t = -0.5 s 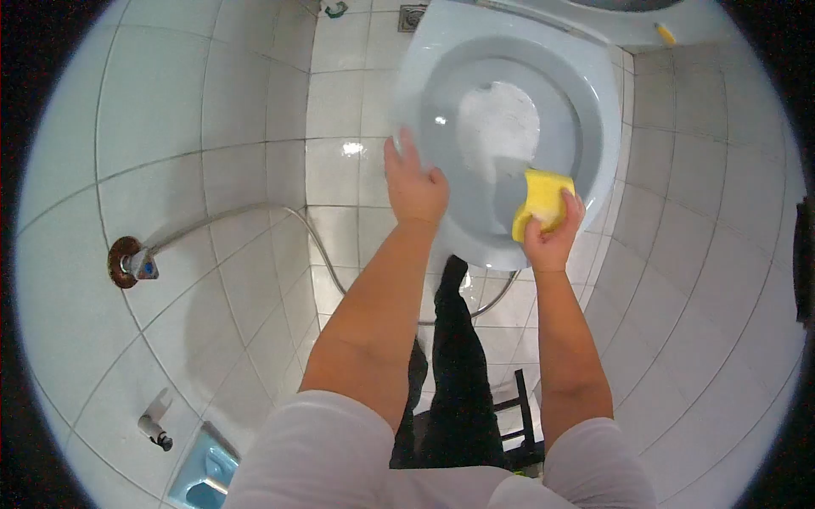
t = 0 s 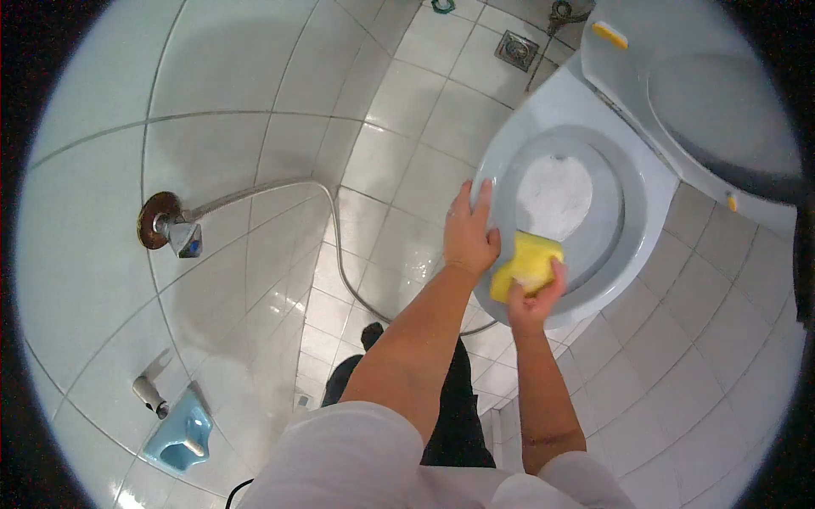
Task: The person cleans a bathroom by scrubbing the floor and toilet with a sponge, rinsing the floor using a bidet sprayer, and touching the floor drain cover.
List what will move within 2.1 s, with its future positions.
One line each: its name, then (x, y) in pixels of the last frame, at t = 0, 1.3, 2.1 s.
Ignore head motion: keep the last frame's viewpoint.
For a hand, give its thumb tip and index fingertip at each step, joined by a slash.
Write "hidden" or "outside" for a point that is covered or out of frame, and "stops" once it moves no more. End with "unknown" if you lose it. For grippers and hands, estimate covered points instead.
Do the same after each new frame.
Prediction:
yellow sponge: (528, 266) (528, 61) (526, 66)
left hand: (490, 226)/(485, 177) (500, 57)/(500, 40) (517, 61)/(523, 50)
right hand: (515, 278)/(550, 257) (536, 77)/(530, 54) (539, 79)/(529, 53)

